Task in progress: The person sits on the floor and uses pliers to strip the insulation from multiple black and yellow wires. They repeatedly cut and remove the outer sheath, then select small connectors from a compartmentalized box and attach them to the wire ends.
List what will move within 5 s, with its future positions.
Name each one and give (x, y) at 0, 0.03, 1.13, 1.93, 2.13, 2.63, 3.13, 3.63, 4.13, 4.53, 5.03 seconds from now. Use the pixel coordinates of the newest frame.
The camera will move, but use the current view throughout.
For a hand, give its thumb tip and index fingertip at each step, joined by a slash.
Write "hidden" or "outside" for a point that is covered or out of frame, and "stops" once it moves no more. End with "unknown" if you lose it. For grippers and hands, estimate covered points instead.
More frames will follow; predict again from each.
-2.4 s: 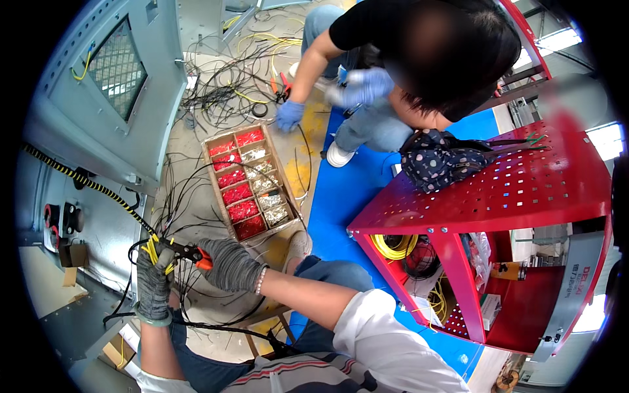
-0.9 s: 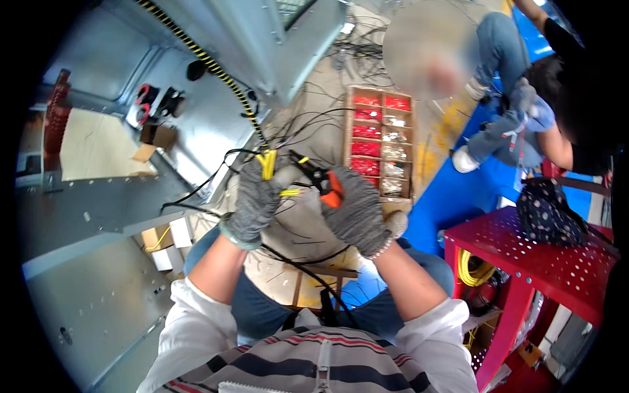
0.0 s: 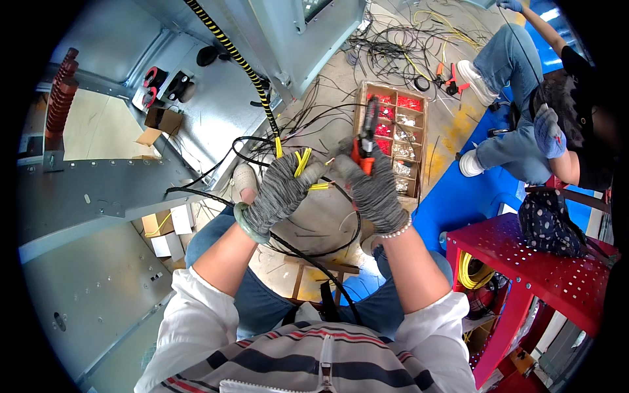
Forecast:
orange-handled wire stripper: (366, 145) (362, 145) (342, 156) (342, 154) (350, 154) (365, 179) (343, 170) (339, 169) (338, 171) (336, 182) (370, 154)
black and yellow wire bundle: (300, 169) (301, 169) (299, 168) (304, 163) (303, 160) (303, 157) (297, 156) (299, 157) (297, 155) (293, 156) (300, 162)
left hand: (314, 181)/(321, 163) (312, 181)/(320, 162) (309, 178)/(308, 157) (307, 172)/(308, 156) (311, 170)/(312, 160) (313, 164)/(312, 149) (311, 161)/(314, 154) (316, 162)/(317, 159) (316, 161)/(316, 162) (314, 163)/(312, 160) (311, 180)/(319, 161)
right hand: (341, 160)/(343, 154) (339, 161)/(342, 155) (333, 168)/(344, 159) (331, 165)/(346, 150) (336, 167)/(351, 151) (346, 196)/(356, 167) (348, 191)/(355, 159) (342, 194)/(348, 160) (340, 192)/(348, 161) (331, 197)/(336, 178) (345, 171)/(349, 160)

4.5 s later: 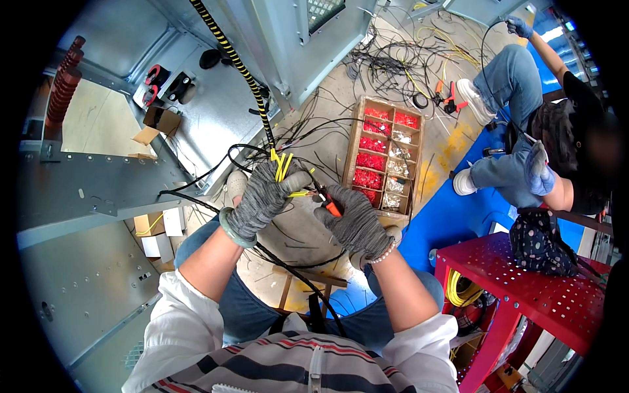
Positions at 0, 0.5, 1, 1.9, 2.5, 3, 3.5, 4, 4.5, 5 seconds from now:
orange-handled wire stripper: (326, 197) (361, 173) (349, 201) (330, 185) (331, 189) (328, 195) (332, 191) (361, 172) (305, 212) (322, 181)
black and yellow wire bundle: (284, 171) (292, 176) (289, 178) (287, 177) (287, 179) (280, 177) (281, 176) (293, 180) (277, 168) (293, 194)
left hand: (304, 179)/(303, 175) (302, 195)/(310, 176) (306, 176)/(313, 174) (311, 178)/(311, 175) (310, 180)/(310, 182) (307, 181)/(304, 173) (307, 181)/(307, 171) (300, 194)/(308, 176) (289, 181)/(291, 161) (307, 205)/(309, 192)
right hand: (320, 213)/(326, 193) (335, 188)/(340, 177) (329, 212)/(334, 183) (334, 209)/(342, 176) (333, 208)/(339, 180) (324, 211)/(332, 189) (329, 211)/(334, 189) (340, 188)/(341, 170) (305, 226)/(318, 185) (318, 198)/(326, 182)

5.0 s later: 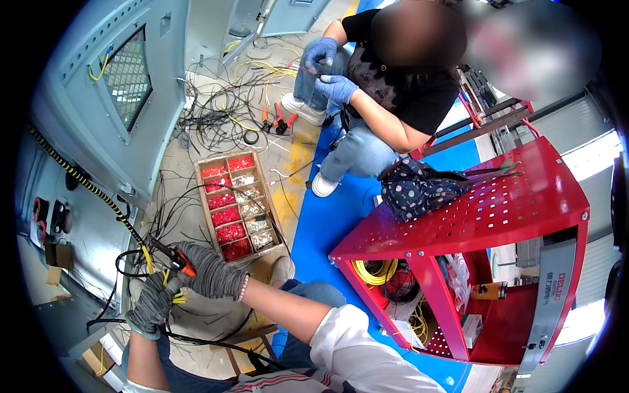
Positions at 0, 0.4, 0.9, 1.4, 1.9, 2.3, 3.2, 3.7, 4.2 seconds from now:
orange-handled wire stripper: (178, 259) (172, 264) (176, 263) (166, 281) (184, 248) (192, 238) (201, 241) (187, 260) (187, 260)
black and yellow wire bundle: (164, 280) (166, 287) (170, 288) (167, 295) (171, 273) (166, 268) (154, 267) (147, 270) (153, 269)
left hand: (178, 284)/(175, 272) (174, 288)/(179, 284) (179, 290)/(180, 286) (184, 304)/(174, 279) (180, 278)/(178, 269) (174, 270)/(172, 262) (160, 263)/(164, 256) (157, 263)/(160, 258) (161, 265)/(165, 259)
right hand: (182, 275)/(181, 258) (177, 279)/(172, 261) (176, 278)/(175, 260) (175, 295)/(166, 270) (178, 263)/(185, 249) (180, 258)/(183, 248) (203, 260)/(201, 237) (201, 271)/(189, 245) (201, 274)/(188, 247)

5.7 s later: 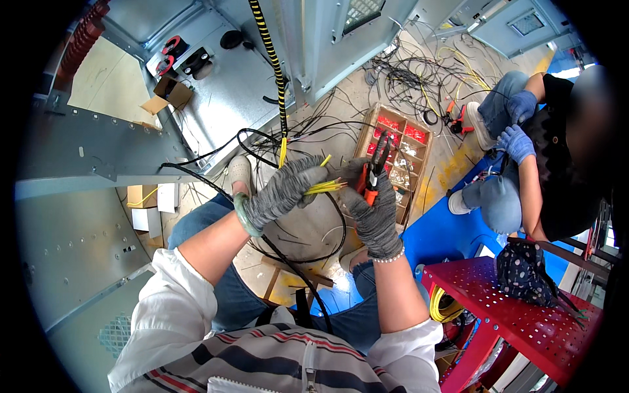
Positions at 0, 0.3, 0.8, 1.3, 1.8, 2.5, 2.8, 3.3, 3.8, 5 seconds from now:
orange-handled wire stripper: (372, 175) (366, 196) (351, 184) (349, 187) (342, 194) (317, 198) (311, 201) (317, 204) (315, 215) (312, 212)
black and yellow wire bundle: (314, 184) (311, 187) (312, 185) (315, 191) (311, 192) (292, 190) (281, 191) (284, 197) (285, 204) (279, 209)
left hand: (322, 174)/(330, 174) (321, 170)/(329, 164) (319, 172)/(325, 164) (323, 177)/(331, 174) (319, 177)/(324, 172) (304, 174)/(301, 182) (293, 177)/(292, 183) (294, 185)/(292, 191) (299, 195)/(292, 199) (291, 200)/(293, 200)
right hand: (343, 191)/(353, 169) (345, 202)/(357, 177) (349, 204)/(357, 175) (346, 205)/(352, 177) (335, 205)/(343, 187) (304, 218)/(304, 191) (297, 215)/(300, 198) (300, 221)/(305, 207) (300, 230)/(307, 216) (298, 229)/(304, 213)

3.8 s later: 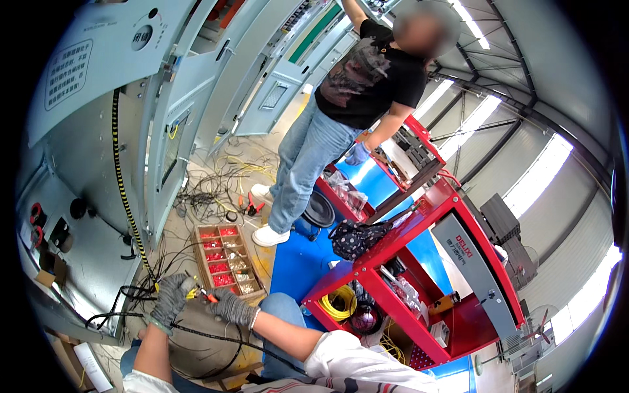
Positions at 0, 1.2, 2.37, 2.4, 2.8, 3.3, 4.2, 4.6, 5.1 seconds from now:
orange-handled wire stripper: (207, 296) (204, 295) (206, 286) (206, 286) (206, 279) (216, 269) (225, 278) (244, 285) (229, 282)
black and yellow wire bundle: (189, 292) (188, 295) (187, 293) (188, 293) (186, 290) (182, 287) (168, 270) (174, 277) (187, 285)
left hand: (193, 280)/(191, 289) (191, 283)/(192, 287) (190, 280)/(189, 288) (190, 280)/(189, 288) (189, 275)/(189, 284) (180, 274)/(179, 275) (179, 269)/(180, 269) (186, 277)/(183, 282) (201, 288)/(197, 289)
right hand: (206, 309)/(204, 301) (205, 309)/(201, 300) (207, 299)/(210, 280) (208, 298)/(210, 279) (214, 288)/(215, 266) (218, 279)/(220, 264) (230, 288)/(229, 274) (243, 297)/(246, 292) (229, 292)/(238, 278)

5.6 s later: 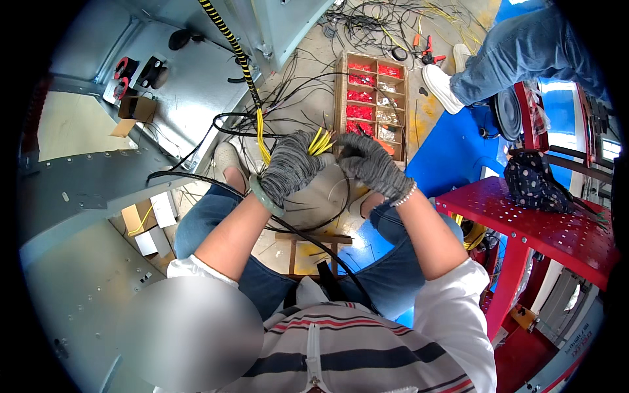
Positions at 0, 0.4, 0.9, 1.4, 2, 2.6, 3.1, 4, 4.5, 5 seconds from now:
black and yellow wire bundle: (317, 144) (326, 152) (340, 148) (329, 126) (260, 94) (255, 101) (253, 102) (256, 110) (261, 108) (271, 113)
left hand: (328, 161)/(321, 142) (335, 165)/(335, 146) (349, 157)/(349, 162) (334, 134)/(332, 140) (278, 100)/(280, 95) (261, 103)/(263, 103) (268, 97)/(270, 97) (274, 99)/(275, 99) (266, 103)/(267, 104) (276, 123)/(269, 111)
right hand: (340, 157)/(334, 143) (331, 140)/(339, 140) (349, 141)/(347, 134) (391, 128)/(391, 129) (548, 311)/(552, 304) unknown

